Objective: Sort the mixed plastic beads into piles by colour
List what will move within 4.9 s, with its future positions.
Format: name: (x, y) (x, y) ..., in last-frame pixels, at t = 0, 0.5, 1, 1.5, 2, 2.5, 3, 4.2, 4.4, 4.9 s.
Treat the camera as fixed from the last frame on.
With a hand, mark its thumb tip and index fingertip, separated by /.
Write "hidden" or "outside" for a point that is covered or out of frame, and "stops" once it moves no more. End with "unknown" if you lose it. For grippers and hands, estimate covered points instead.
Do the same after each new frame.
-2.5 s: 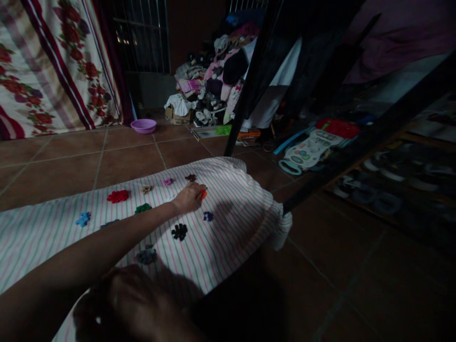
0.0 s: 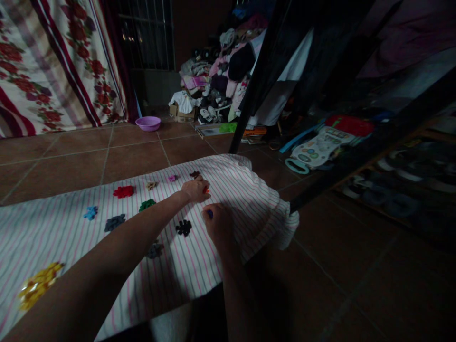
small clear plastic piece: hidden hidden hidden (122, 259) (39, 259) (17, 263) (25, 254) (45, 245) (51, 245) (95, 213)
right hand: (207, 211)/(204, 213) (209, 206)/(205, 211) (192, 203)/(183, 197) (183, 202)/(179, 194) (145, 210)/(138, 205) (112, 227)/(107, 215) (111, 228)/(107, 215) (118, 229)/(113, 215) stops

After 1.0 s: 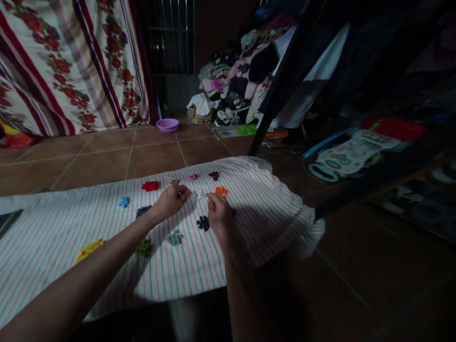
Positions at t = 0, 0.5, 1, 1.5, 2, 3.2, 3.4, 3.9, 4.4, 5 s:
small clear plastic piece: hidden (154, 243) (92, 234) (75, 236) (80, 230) (93, 225) (97, 225) (127, 203) hidden hidden
right hand: (213, 201)/(204, 195) (204, 200)/(200, 192) (170, 203)/(164, 199) (141, 217)/(138, 206) (140, 217)/(137, 205) (146, 219)/(142, 206) stops

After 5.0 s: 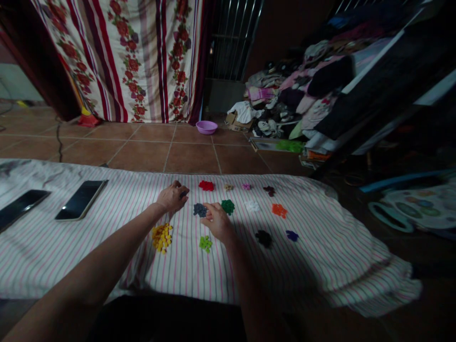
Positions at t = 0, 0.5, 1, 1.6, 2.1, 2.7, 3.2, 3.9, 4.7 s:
small clear plastic piece: hidden hidden hidden hidden hidden hidden hidden (196, 198) (191, 212)
left hand: (186, 197)/(187, 192) (185, 196)/(184, 192) (185, 197)/(186, 190) (187, 195)/(186, 190) (217, 193)/(209, 179) (213, 188)/(211, 185) (211, 187)/(210, 186) (192, 197)/(195, 194) (192, 218)/(193, 208)

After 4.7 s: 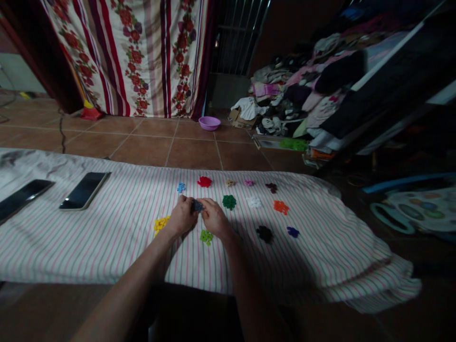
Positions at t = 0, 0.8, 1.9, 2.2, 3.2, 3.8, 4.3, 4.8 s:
right hand: (204, 211)/(194, 200) (225, 203)/(224, 194) (231, 204)/(224, 198) (231, 200)/(224, 194) (230, 200)/(226, 195) (239, 210)/(236, 213) (237, 214)/(234, 217) (244, 205)/(238, 199)

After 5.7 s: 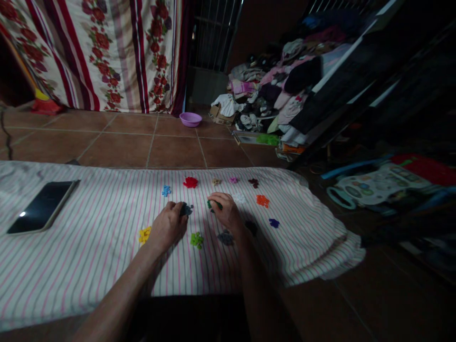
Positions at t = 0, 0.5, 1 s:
left hand: (184, 215)/(185, 207) (183, 214)/(184, 206) (172, 210)/(175, 205)
right hand: (213, 202)/(207, 201) (224, 198)/(217, 192) (217, 196)/(213, 192)

